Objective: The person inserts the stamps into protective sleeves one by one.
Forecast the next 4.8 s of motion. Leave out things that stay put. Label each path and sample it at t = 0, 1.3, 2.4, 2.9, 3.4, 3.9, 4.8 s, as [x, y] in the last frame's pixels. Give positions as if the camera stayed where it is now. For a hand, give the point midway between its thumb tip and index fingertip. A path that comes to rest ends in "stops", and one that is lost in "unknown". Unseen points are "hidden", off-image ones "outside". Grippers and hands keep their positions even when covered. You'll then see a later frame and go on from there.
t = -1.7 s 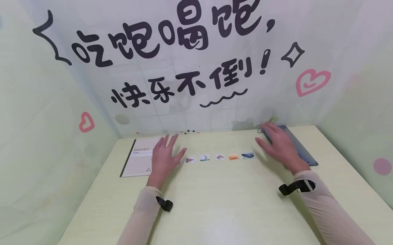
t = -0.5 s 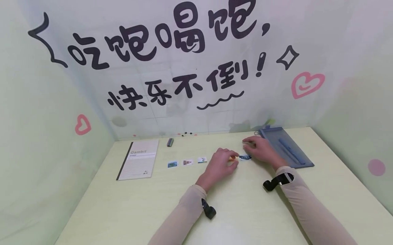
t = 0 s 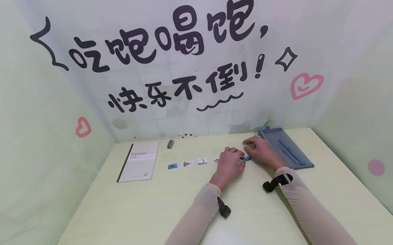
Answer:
dark blue stamp: [246, 158] [249, 160] [229, 158] [213, 169] [210, 173] [211, 172] [212, 171]
clear plastic sleeve: [244, 145] [242, 146] [243, 145] [226, 165] [221, 173] [220, 175] [221, 177]
left hand: [246, 159] [248, 161] [230, 160] [215, 173] [211, 178] stops
right hand: [246, 145] [246, 145] [248, 143] [233, 167] [227, 174] [226, 176] [226, 178]

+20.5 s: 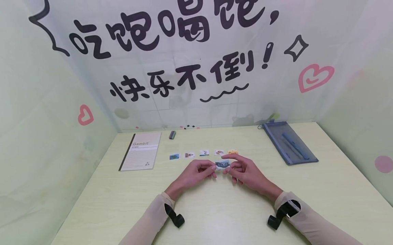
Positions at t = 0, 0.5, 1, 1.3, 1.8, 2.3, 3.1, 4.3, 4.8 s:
dark blue stamp: [222, 165] [222, 165] [223, 166] [227, 161] [245, 147] [247, 151] stops
orange stamp: [233, 152] [233, 152] [233, 152] [233, 152] [233, 152] [233, 153] [232, 152] [229, 151] [223, 151]
clear plastic sleeve: [223, 165] [223, 165] [224, 166] [228, 161] [245, 148] [248, 151] stops
left hand: [218, 170] [218, 170] [219, 172] [223, 167] [232, 155] [236, 152] [234, 149] [230, 151] [222, 151]
right hand: [226, 165] [226, 165] [226, 165] [230, 161] [248, 146] [252, 150] [250, 148] [234, 143] [231, 145]

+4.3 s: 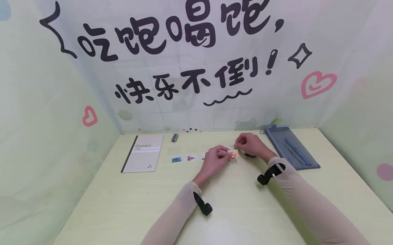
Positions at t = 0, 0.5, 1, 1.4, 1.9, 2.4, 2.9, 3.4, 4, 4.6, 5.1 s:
orange stamp: [233, 154] [227, 154] [218, 165] [215, 169] [216, 167] [217, 167] [219, 168] [219, 169] [220, 171] stops
clear plastic sleeve: [233, 145] [229, 148] [225, 166] [223, 170] stops
left hand: [232, 154] [225, 155] [217, 164] [214, 168] [215, 167] [216, 167] [217, 168] [217, 169] [218, 171] stops
right hand: [237, 146] [234, 148] [231, 168] [229, 173] [229, 173] [228, 175] [226, 177] [228, 175] stops

